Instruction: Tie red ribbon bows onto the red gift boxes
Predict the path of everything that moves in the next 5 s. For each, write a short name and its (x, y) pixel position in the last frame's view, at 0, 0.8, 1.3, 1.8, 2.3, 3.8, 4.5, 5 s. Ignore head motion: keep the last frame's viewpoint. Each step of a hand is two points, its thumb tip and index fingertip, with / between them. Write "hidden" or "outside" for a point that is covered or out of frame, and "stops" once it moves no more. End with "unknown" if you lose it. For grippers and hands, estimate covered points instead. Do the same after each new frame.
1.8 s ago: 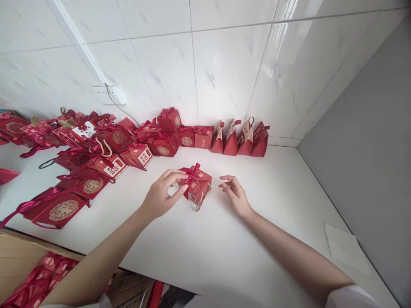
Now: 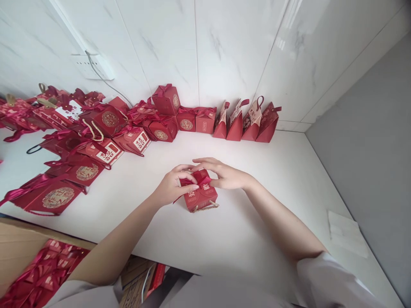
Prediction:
red gift box with ribbon bow and rope handles: (200, 192) (195, 182) (195, 184) (193, 182) (194, 182) (206, 183) stops
left hand: (198, 187)/(197, 185) (193, 172)/(192, 173) (190, 171)/(191, 175) (190, 174)/(189, 175) (190, 176)/(190, 177) (188, 178)/(190, 175) (197, 197)/(183, 209) (191, 173)/(196, 165)
right hand: (209, 180)/(194, 175) (202, 183)/(215, 189) (213, 182)/(211, 185) (202, 195)/(211, 202) (217, 184)/(221, 187) (215, 173)/(218, 175) (209, 173)/(209, 176) (215, 171)/(213, 165)

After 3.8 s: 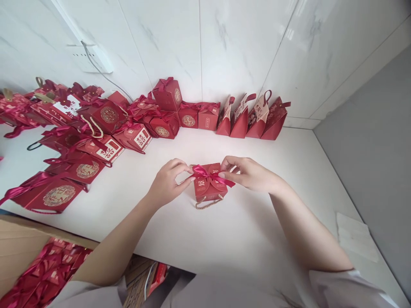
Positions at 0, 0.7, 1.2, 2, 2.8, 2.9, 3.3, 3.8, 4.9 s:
left hand: (191, 177)/(192, 175) (200, 197)/(186, 209) (194, 173)/(199, 164) (194, 175)/(196, 179) (198, 178)/(194, 186) (198, 177)/(194, 186) (198, 178)/(194, 185) (199, 176)/(194, 185) (204, 189)/(201, 175)
right hand: (220, 174)/(222, 175) (213, 173)/(213, 175) (219, 170)/(218, 164) (218, 172)/(219, 177) (217, 175)/(216, 179) (217, 175)/(216, 179) (222, 181)/(225, 180) (229, 202)/(232, 207) (237, 200)/(237, 195)

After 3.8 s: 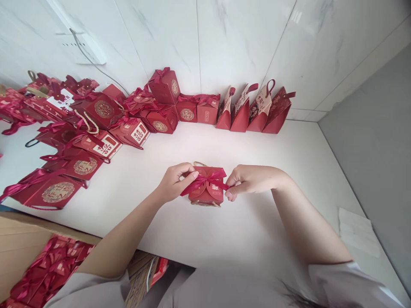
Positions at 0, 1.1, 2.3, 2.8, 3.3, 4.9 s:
red gift box with ribbon bow and rope handles: (206, 186) (209, 186) (211, 185) (200, 162) (206, 169) (216, 150)
left hand: (197, 173)/(192, 181) (202, 185)/(199, 171) (200, 206)/(205, 165) (197, 180)/(189, 153) (203, 187)/(199, 158) (211, 161)/(204, 137)
right hand: (228, 198)/(231, 204) (236, 197)/(236, 192) (233, 185)/(238, 188) (230, 180)/(225, 170) (221, 183)/(209, 154) (223, 162)/(229, 134)

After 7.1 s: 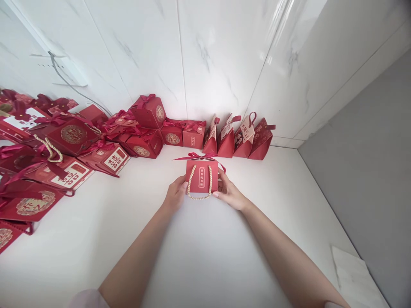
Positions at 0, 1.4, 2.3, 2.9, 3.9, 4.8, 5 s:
left hand: (187, 180)/(193, 175) (187, 180)/(192, 172) (187, 180)/(193, 172) (187, 180)/(192, 172) (188, 180)/(193, 172) (180, 178)/(180, 162) (193, 187)/(185, 163)
right hand: (212, 194)/(213, 166) (213, 192)/(212, 168) (212, 191)/(211, 169) (212, 191)/(211, 169) (212, 192)/(212, 168) (206, 188)/(207, 168) (206, 191)/(209, 167)

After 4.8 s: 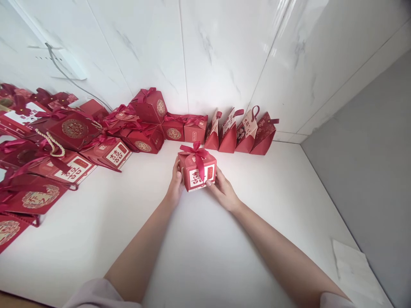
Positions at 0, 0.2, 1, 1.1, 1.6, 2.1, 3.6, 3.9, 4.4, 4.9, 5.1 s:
red gift box with ribbon bow and rope handles: (197, 169) (197, 167) (201, 165) (201, 165) (200, 165) (203, 163) (206, 168) (205, 168) stops
left hand: (182, 172)/(182, 156) (195, 181)/(187, 157) (182, 171)/(193, 163) (181, 172)/(195, 166) (177, 178)/(194, 169) (192, 174)/(187, 163) (194, 178)/(198, 166) (199, 185)/(196, 165) (191, 177)/(197, 168) stops
right hand: (208, 182)/(209, 162) (208, 185)/(211, 161) (212, 182)/(215, 159) (212, 183)/(215, 159) (212, 184)/(213, 159) (206, 185)/(222, 157) (221, 176)/(219, 157) (221, 174)/(218, 158) (215, 185)/(216, 158) (220, 182)/(218, 157) (219, 180)/(218, 157)

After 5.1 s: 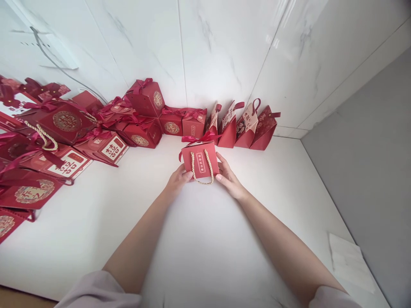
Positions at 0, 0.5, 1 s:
left hand: (191, 172)/(196, 162) (192, 170)/(196, 160) (185, 165)/(191, 161)
right hand: (217, 175)/(216, 151) (208, 178)/(225, 149) (209, 176)/(209, 160)

